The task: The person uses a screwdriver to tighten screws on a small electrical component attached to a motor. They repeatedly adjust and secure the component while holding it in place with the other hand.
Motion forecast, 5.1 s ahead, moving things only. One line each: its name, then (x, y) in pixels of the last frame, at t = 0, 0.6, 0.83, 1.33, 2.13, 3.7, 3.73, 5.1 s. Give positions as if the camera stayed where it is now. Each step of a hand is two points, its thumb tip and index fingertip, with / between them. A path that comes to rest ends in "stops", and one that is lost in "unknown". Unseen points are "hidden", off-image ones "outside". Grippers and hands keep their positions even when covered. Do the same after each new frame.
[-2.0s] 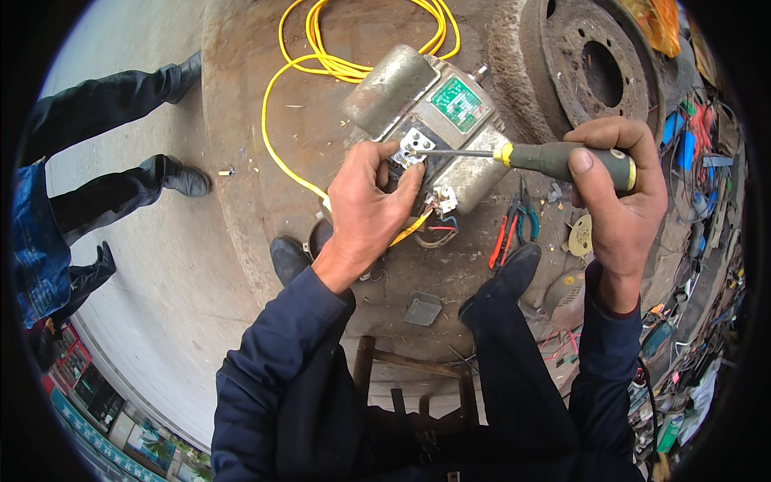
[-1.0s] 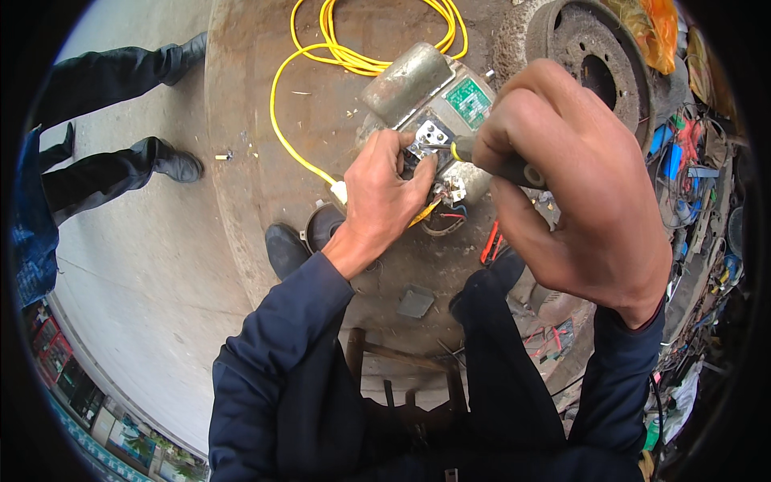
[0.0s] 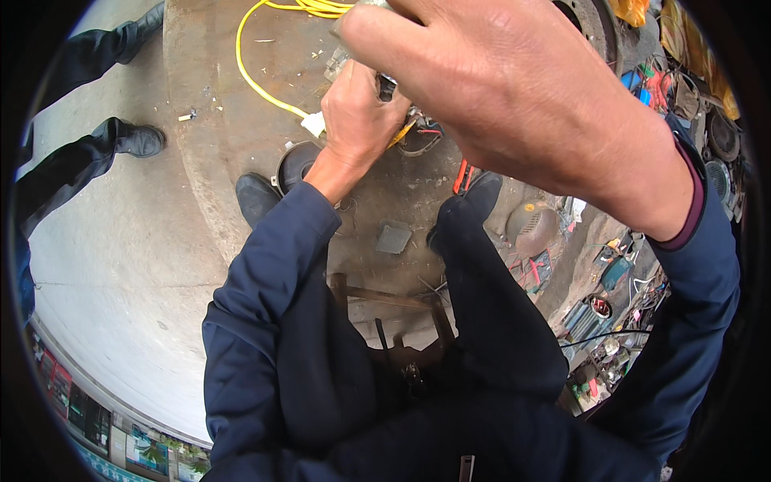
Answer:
screwdriver with dark green and yellow handle: (426, 55) (436, 69) (441, 60) (435, 65) (445, 54) (434, 58) (438, 57) (414, 66)
left hand: (407, 85)/(384, 72) (408, 82)/(386, 68) (411, 77)/(387, 64) (407, 75)/(383, 64) (411, 78)/(383, 60) (400, 85)/(376, 73) (400, 85)/(376, 73) (378, 86)/(360, 73)
right hand: (429, 76)/(416, 32) (474, 96)/(477, 42) (479, 70)/(490, 17) (460, 69)/(479, 16) (468, 54)/outside (435, 70)/(442, 8) (427, 72)/(440, 10) (320, 126)/(331, 85)

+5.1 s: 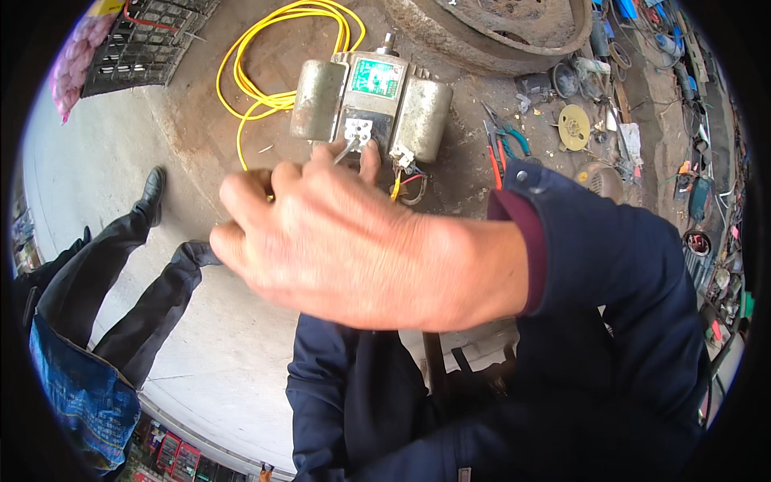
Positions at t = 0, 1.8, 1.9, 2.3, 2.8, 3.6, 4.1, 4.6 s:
screwdriver with dark green and yellow handle: (341, 155) (368, 175) (367, 171) (361, 157) (339, 174) (316, 183) (327, 156) (324, 167)
left hand: (363, 153)/(341, 151) (378, 144)/(356, 144) (378, 143)/(356, 144) (381, 142)/(357, 142) (379, 146)/(357, 142) (380, 139)/(356, 142) stops
right hand: (295, 247)/(281, 220) (393, 193)/(374, 163) (394, 183)/(373, 149) (390, 157)/(343, 119) (356, 168)/(297, 139) (301, 180)/(268, 151) (338, 167)/(300, 141) (314, 167)/(277, 136)

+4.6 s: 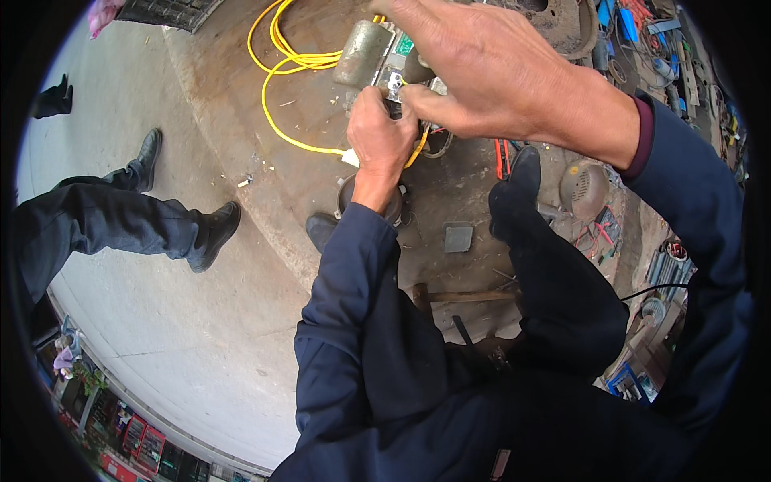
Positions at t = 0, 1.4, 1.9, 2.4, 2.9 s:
right hand: (404, 70)/(385, 37) (410, 69)/(412, 37) (390, 74)/(396, 43) (399, 73)/(397, 39) (415, 56)/(409, 25)

